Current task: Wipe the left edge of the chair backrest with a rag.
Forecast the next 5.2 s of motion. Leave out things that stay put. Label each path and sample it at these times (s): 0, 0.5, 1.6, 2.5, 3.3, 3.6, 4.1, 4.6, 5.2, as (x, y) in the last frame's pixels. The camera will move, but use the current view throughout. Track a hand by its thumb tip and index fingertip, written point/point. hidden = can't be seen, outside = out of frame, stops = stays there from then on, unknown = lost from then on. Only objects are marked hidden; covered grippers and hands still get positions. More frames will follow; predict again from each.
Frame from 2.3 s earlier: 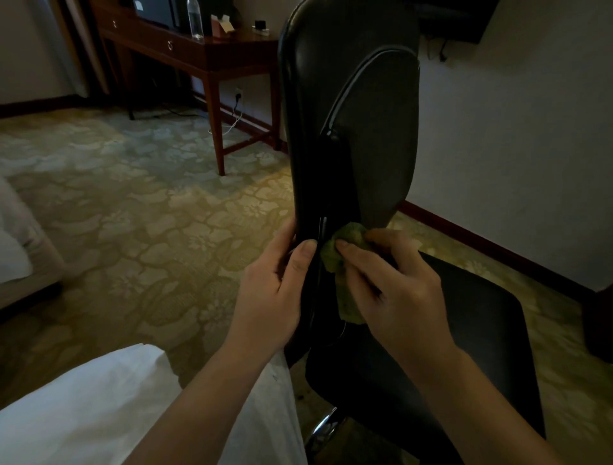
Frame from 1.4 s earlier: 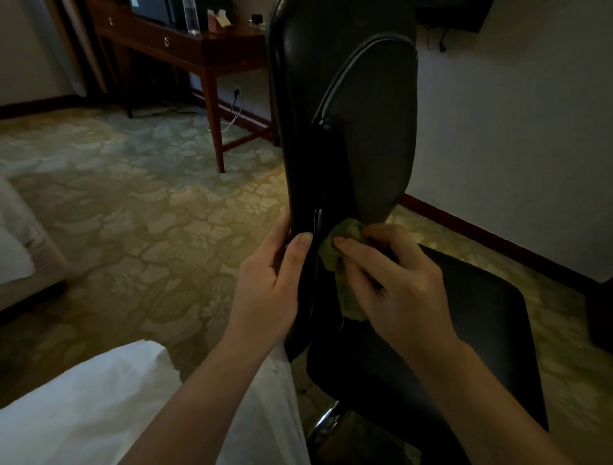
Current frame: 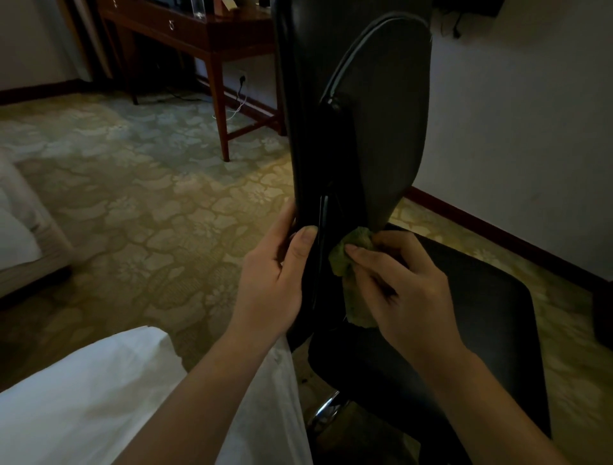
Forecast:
green rag: (351, 267) (349, 259) (352, 272) (357, 281) (354, 279) (357, 296) (357, 301) (355, 295) (355, 305)
left hand: (306, 228)/(301, 194) (307, 234)/(300, 196) (308, 244)/(297, 204) (308, 256)/(295, 215) (303, 282)/(295, 244) stops
right hand: (358, 267)/(352, 246) (356, 259)/(351, 239) (358, 271)/(353, 253) (362, 279)/(355, 260) (359, 280)/(353, 263) (363, 293)/(355, 278) (361, 299)/(355, 285) (362, 294)/(356, 280) (361, 304)/(355, 290)

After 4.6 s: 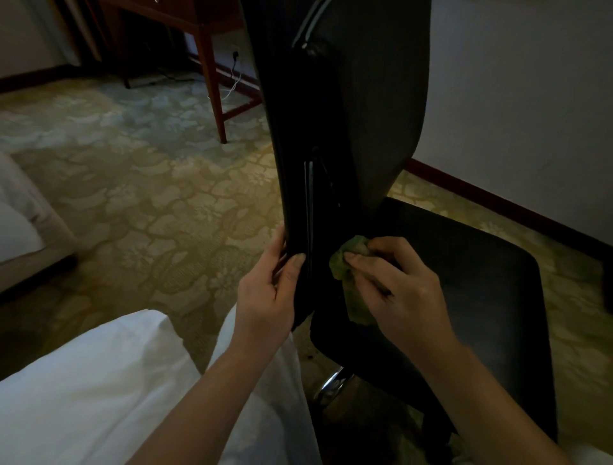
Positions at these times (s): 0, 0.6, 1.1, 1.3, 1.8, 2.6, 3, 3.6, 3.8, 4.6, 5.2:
green rag: (350, 269) (350, 280) (349, 270) (351, 293) (350, 284) (351, 289) (350, 290) (351, 302) (352, 304) (350, 291) (348, 295)
right hand: (356, 267)/(350, 254) (356, 278)/(350, 264) (355, 268)/(350, 252) (357, 293)/(351, 277) (356, 283)/(351, 268) (357, 288)/(352, 272) (356, 291)/(350, 276) (354, 302)/(347, 289) (355, 303)/(349, 287) (356, 289)/(350, 276) (355, 294)/(349, 282)

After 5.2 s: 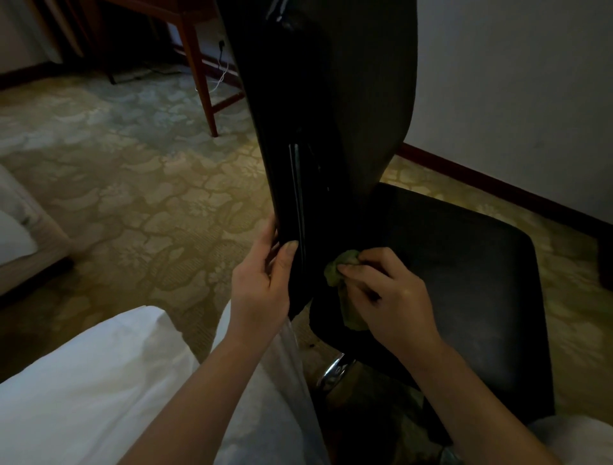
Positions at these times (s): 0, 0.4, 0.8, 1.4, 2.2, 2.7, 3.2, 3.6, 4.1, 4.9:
green rag: (343, 280) (350, 298) (347, 303) (343, 308) (340, 313) (337, 312) (339, 307) (342, 297) (328, 313) (332, 321)
left hand: (287, 245)/(278, 210) (295, 259)/(291, 231) (294, 264)/(290, 233) (294, 277)/(291, 236) (296, 278)/(291, 236) stops
right hand: (350, 279)/(344, 267) (356, 300)/(348, 285) (349, 305)/(342, 292) (350, 318)/(339, 303) (348, 323)/(342, 305) (342, 317)/(336, 302) (342, 309)/(339, 294) (350, 299)/(347, 284) (328, 314)/(325, 302) (333, 335)/(330, 331)

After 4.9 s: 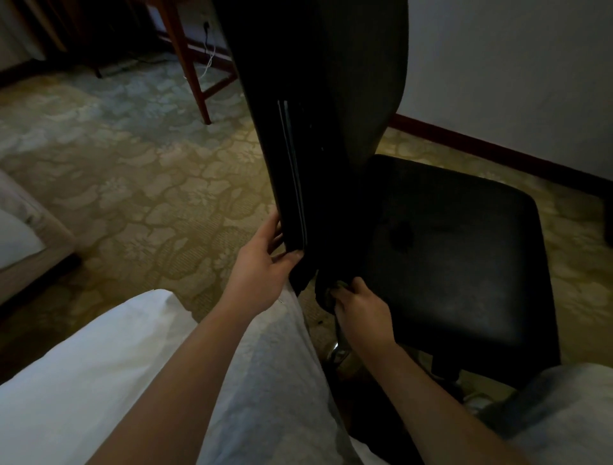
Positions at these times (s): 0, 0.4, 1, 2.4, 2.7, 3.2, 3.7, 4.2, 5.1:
green rag: (337, 290) (344, 269) (310, 135) (298, 155) (289, 130) (292, 129) (296, 144) (298, 169) (308, 132)
left hand: (297, 253)/(288, 205) (291, 234)/(283, 194) (239, 95)/(254, 73) (245, 100)/(252, 74) (245, 101)/(251, 70) (254, 124)/(256, 94) (255, 124)/(257, 93) (254, 123)/(260, 94) (256, 124)/(261, 99)
right hand: (338, 304)/(335, 300) (355, 265)/(350, 247) (319, 134)/(320, 88) (299, 172)/(299, 145) (297, 140)/(294, 113) (304, 138)/(301, 111) (307, 156)/(301, 132) (305, 179)/(301, 164) (319, 147)/(310, 118)

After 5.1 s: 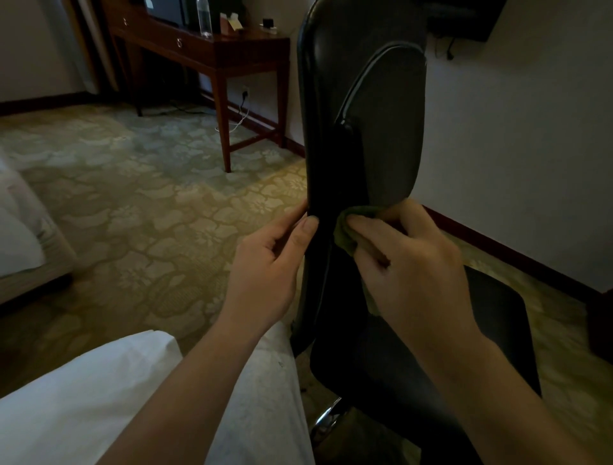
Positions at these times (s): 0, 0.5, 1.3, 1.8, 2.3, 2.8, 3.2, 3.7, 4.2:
green rag: (349, 231) (346, 242) (343, 235) (346, 262) (333, 273) (332, 247) (335, 266) (334, 285) (329, 262)
left hand: (310, 220)/(312, 196) (310, 221)/(313, 196) (309, 221)/(311, 194) (308, 230)/(310, 204) (308, 236)/(310, 211) stops
right hand: (355, 244)/(352, 221) (356, 249)/(348, 227) (352, 245)/(349, 221) (355, 275)/(350, 256) (335, 290)/(335, 277) (343, 255)/(341, 236) (345, 280)/(341, 260) (338, 299)/(333, 286) (335, 279)/(336, 264)

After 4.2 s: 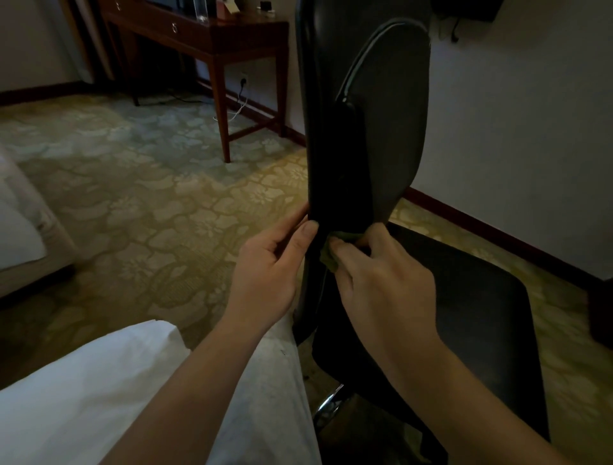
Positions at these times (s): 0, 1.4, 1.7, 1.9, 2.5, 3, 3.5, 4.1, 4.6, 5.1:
green rag: (331, 249) (331, 266) (338, 246) (330, 257) (331, 252) (331, 254) (337, 265) (335, 270) (330, 292) (329, 276)
left hand: (309, 224)/(312, 198) (309, 224)/(312, 199) (309, 226)/(311, 199) (310, 226)/(312, 198) (308, 248)/(312, 220) (309, 249)/(312, 222) (309, 248)/(309, 224) (309, 248)/(310, 227) (309, 249)/(310, 225) (310, 250)/(315, 224)
right hand: (338, 266)/(339, 251) (339, 280)/(336, 263) (349, 260)/(348, 239) (339, 271)/(338, 255) (342, 262)/(341, 244) (343, 265)/(341, 248) (349, 272)/(347, 254) (345, 279)/(340, 265) (334, 307)/(334, 297) (336, 287)/(336, 275)

